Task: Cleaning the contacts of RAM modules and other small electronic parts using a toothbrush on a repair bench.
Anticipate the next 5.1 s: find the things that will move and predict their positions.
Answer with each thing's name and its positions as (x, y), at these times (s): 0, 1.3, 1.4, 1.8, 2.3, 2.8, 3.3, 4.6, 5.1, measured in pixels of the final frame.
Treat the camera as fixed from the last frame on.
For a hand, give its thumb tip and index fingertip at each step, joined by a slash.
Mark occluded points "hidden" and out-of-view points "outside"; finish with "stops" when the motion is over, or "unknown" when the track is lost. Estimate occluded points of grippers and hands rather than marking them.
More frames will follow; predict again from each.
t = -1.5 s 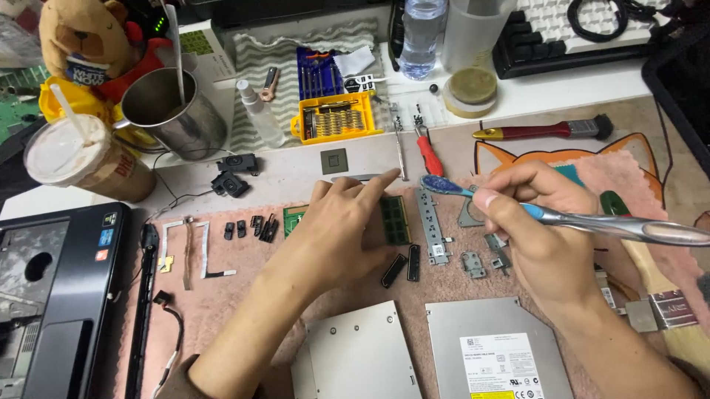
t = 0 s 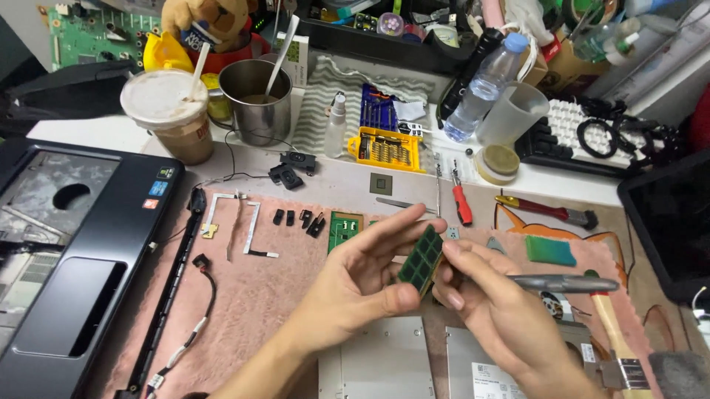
blue and silver toothbrush: (538, 284) (525, 301) (533, 296) (540, 290) (534, 291) (518, 296) (527, 289) (528, 292) (536, 279)
green RAM module: (422, 262) (433, 279) (435, 280) (437, 288) (438, 278) (429, 267) (428, 260) (420, 253) (427, 261)
left hand: (416, 296)/(423, 208) (419, 314)/(439, 238) (421, 319)/(440, 245) (425, 322)/(440, 254) (432, 312)/(434, 246) (431, 304)/(421, 236) (430, 296)/(420, 231) (428, 290)/(411, 222) (432, 299)/(420, 231)
right hand: (450, 245)/(446, 270) (470, 272)/(465, 268) (479, 277)/(471, 269) (473, 268)/(471, 265) (462, 285)/(457, 275) (452, 286)/(447, 278) (457, 280)/(456, 276) (456, 280)/(453, 275) (467, 272)/(464, 265)

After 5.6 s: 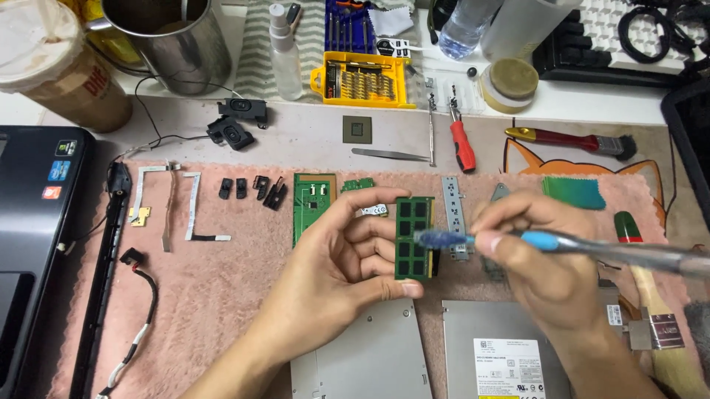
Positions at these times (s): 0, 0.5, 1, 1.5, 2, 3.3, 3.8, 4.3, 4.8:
blue and silver toothbrush: (571, 246) (569, 249) (552, 254) (575, 260) (569, 260) (546, 279) (549, 276) (538, 279) (537, 279)
green RAM module: (414, 238) (417, 241) (416, 247) (428, 260) (426, 258) (411, 235) (408, 245) (391, 236) (398, 250)
left hand: (418, 293)/(403, 201) (422, 295)/(409, 200) (418, 298)/(403, 206) (428, 310)/(420, 217) (426, 311)/(419, 218) (415, 293)/(400, 187) (428, 310)/(405, 197) (419, 296)/(385, 192) (421, 311)/(395, 209)
right hand: (484, 243)/(476, 234) (473, 245)/(467, 237) (458, 236)/(455, 231) (468, 238)/(464, 232) (465, 248)/(456, 241) (437, 275)/(429, 272) (444, 270)/(437, 260) (444, 258)/(441, 249) (440, 263)/(438, 253)

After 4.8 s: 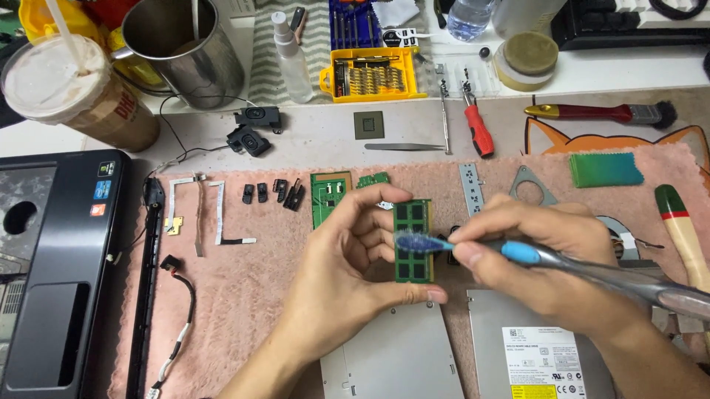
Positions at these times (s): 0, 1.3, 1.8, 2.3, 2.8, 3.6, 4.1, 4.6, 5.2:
blue and silver toothbrush: (560, 263) (581, 236) (578, 236) (575, 243) (571, 254) (565, 276) (556, 283) (566, 266) (562, 281)
green RAM module: (414, 242) (420, 252) (417, 248) (417, 244) (417, 243) (428, 257) stops
left hand: (440, 301)/(408, 201) (443, 310)/(420, 209) (445, 307)/(415, 206) (444, 307)/(415, 204) (444, 308)/(413, 204) (452, 320)/(431, 217) (446, 310)/(422, 212) (447, 318)/(419, 212) (450, 316)/(424, 217)
right hand: (458, 252)/(455, 242) (486, 227)/(484, 219) (476, 223)/(474, 215) (475, 238)/(469, 228) (470, 260)/(461, 261) (457, 276)/(456, 274) (446, 288)/(448, 295) (462, 256)/(451, 245) (454, 293)/(450, 292)

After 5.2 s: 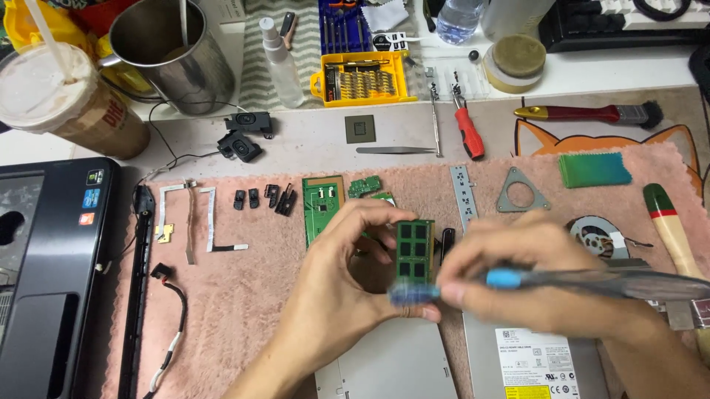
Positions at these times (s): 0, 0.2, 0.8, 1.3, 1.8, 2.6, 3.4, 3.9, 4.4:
blue and silver toothbrush: (549, 280) (565, 242) (565, 240) (561, 215) (502, 254) (569, 225) (557, 216) (566, 212) (536, 235)
green RAM module: (414, 260) (410, 254) (401, 245) (396, 240) (416, 254) (419, 255) (431, 264) (432, 260) (422, 250)
left hand: (439, 318)/(413, 220) (438, 311)/(403, 210) (431, 308)/(395, 201) (432, 301)/(382, 199) (448, 311)/(412, 212) (444, 314)/(412, 214) (460, 318)/(424, 230) (462, 314)/(422, 220) (454, 295)/(406, 212)
right hand: (444, 294)/(439, 293) (469, 237)/(459, 224) (472, 237)/(460, 228) (504, 181)/(482, 176) (435, 240)/(438, 259) (467, 230)/(467, 223) (455, 239)/(480, 219) (465, 231)/(490, 217) (435, 248)/(467, 237)

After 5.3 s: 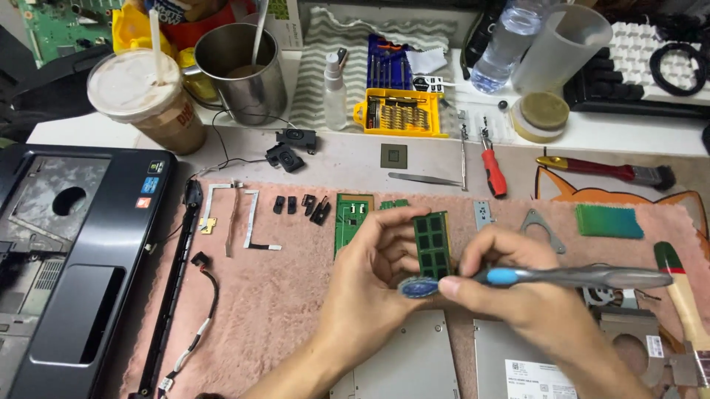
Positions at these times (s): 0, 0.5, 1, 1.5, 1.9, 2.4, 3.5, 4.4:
blue and silver toothbrush: (535, 276) (603, 231) (608, 232) (624, 231) (617, 231) (611, 232) (611, 234) (538, 286)
green RAM module: (433, 249) (412, 240) (440, 218) (431, 219) stops
small black oblong plastic piece: (445, 279) (445, 279) (445, 279) (445, 279) (445, 279) (445, 279) (449, 272) (461, 288)
left hand: (452, 289)/(425, 216) (443, 284)/(415, 205) (470, 253)/(435, 200) (459, 314)/(457, 245) (421, 243)/(421, 219) (419, 239)/(419, 220) (440, 301)/(472, 263) (467, 325)/(469, 258)
right hand: (445, 285)/(471, 279) (526, 208)/(542, 213) (534, 204)/(547, 212) (550, 199)/(561, 208) (548, 202)/(560, 210) (544, 201)/(559, 212) (543, 204)/(556, 211) (482, 270)/(475, 274)

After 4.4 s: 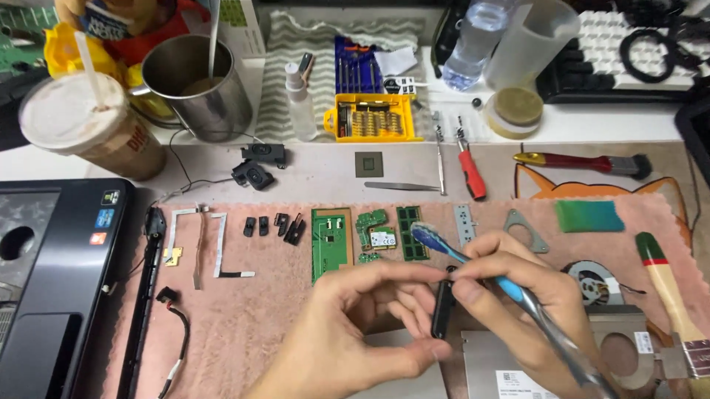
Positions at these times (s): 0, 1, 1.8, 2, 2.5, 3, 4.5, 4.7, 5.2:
blue and silver toothbrush: (521, 299) (518, 340) (507, 322) (506, 320) (496, 320) (512, 330) (532, 328) (537, 316) (531, 320)
small black oblong plastic piece: (443, 307) (424, 294) (426, 270) (424, 269) (422, 271) (421, 272) (416, 275) (416, 270) (410, 268)
left hand: (447, 356)/(447, 280) (421, 325)/(424, 252) (419, 305)/(390, 208) (415, 300)/(383, 202) (409, 299)/(384, 202) (413, 301)/(390, 203) (419, 305)/(376, 206) (416, 303)/(369, 199) (398, 299)/(406, 223)
right hand: (463, 286)/(457, 289) (461, 307)/(448, 267) (466, 277)/(456, 238) (460, 276)/(454, 237) (451, 286)/(443, 246) (461, 298)/(444, 262) (463, 295)/(441, 259) (469, 276)/(449, 245) (466, 280)/(448, 247)

